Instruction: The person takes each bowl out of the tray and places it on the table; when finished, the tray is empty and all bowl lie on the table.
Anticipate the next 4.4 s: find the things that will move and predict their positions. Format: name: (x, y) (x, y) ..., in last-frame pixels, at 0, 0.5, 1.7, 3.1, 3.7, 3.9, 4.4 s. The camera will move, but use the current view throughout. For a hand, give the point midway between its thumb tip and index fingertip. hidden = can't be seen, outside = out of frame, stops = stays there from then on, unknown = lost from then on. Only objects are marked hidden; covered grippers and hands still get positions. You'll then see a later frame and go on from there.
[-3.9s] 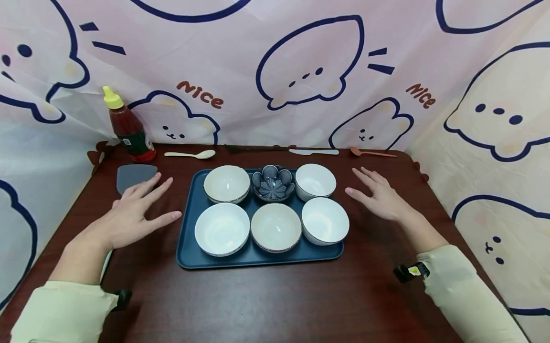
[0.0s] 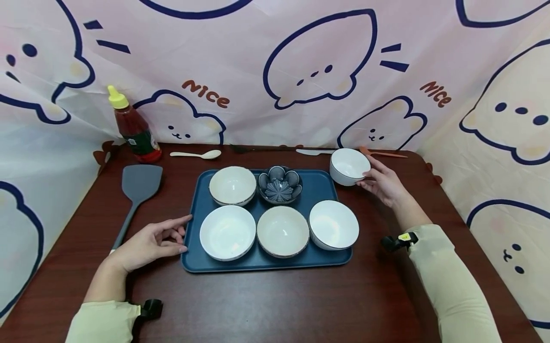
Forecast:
larger white bowl with dark rim: (333, 225) (333, 225) (333, 225) (335, 225) (368, 207) (379, 202) (392, 187)
right hand: (360, 162) (361, 165) (357, 193) (345, 217) (380, 204) (392, 200) (406, 187)

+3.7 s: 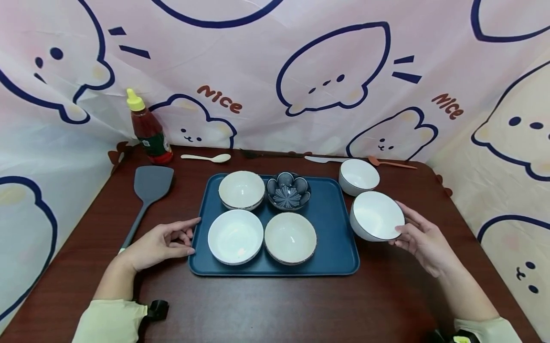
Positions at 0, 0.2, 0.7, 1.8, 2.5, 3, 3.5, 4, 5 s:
larger white bowl with dark rim: (376, 216) (388, 211) (402, 197) (398, 184) stops
right hand: (389, 213) (401, 209) (416, 197) (408, 185) (418, 191) (395, 200) (359, 202) (323, 194) (300, 186)

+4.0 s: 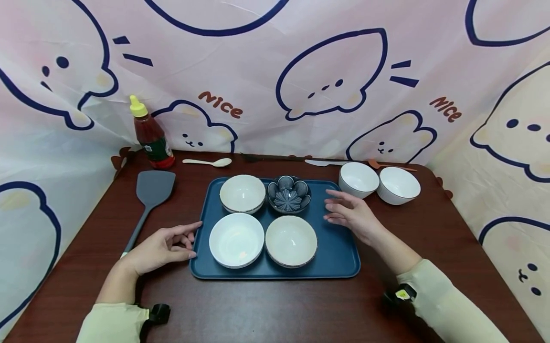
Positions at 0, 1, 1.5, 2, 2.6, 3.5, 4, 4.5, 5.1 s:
dark blue flower-shaped bowl: (289, 195) (289, 195) (294, 195) (318, 197) (354, 207) (370, 211) stops
right hand: (323, 196) (300, 189) (305, 190) (329, 192) (366, 201) (381, 206) (380, 207) (394, 199) (342, 214)

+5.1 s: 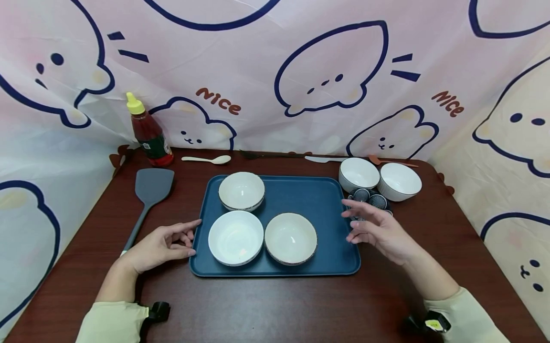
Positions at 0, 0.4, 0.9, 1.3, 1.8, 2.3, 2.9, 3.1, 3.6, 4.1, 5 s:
beige bowl with floral pattern: (290, 239) (290, 239) (291, 239) (292, 239) (323, 220) (368, 210) (415, 205) (421, 207) (420, 213) (416, 216) (416, 215)
right hand: (342, 211) (318, 222) (301, 227) (302, 228) (333, 210) (377, 200) (423, 199) (430, 201) (429, 208) (425, 212) (440, 194)

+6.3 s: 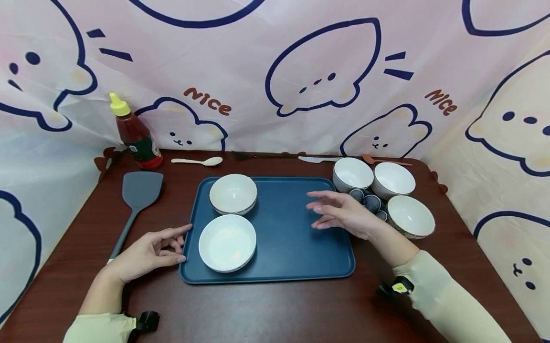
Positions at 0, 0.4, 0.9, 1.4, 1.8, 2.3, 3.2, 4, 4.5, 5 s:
cream bowl with brown rim: (233, 194) (233, 194) (233, 194) (234, 194) (246, 196) (265, 194) (304, 227) (354, 250) (373, 255) (380, 259)
right hand: (306, 200) (274, 194) (252, 189) (242, 187) (255, 187) (275, 186) (312, 216) (360, 235) (378, 241) (385, 243)

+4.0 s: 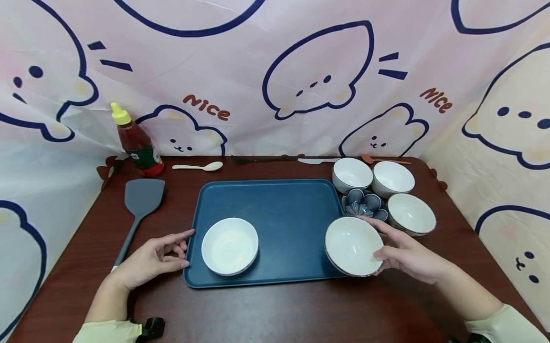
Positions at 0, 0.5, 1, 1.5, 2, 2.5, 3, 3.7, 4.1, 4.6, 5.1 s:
cream bowl with brown rim: (354, 247) (373, 252) (380, 255) (382, 256) (383, 255) stops
right hand: (361, 233) (379, 239) (386, 241) (389, 243) (392, 241) (402, 233) (361, 225) (281, 227) (254, 229) (241, 231) (239, 231)

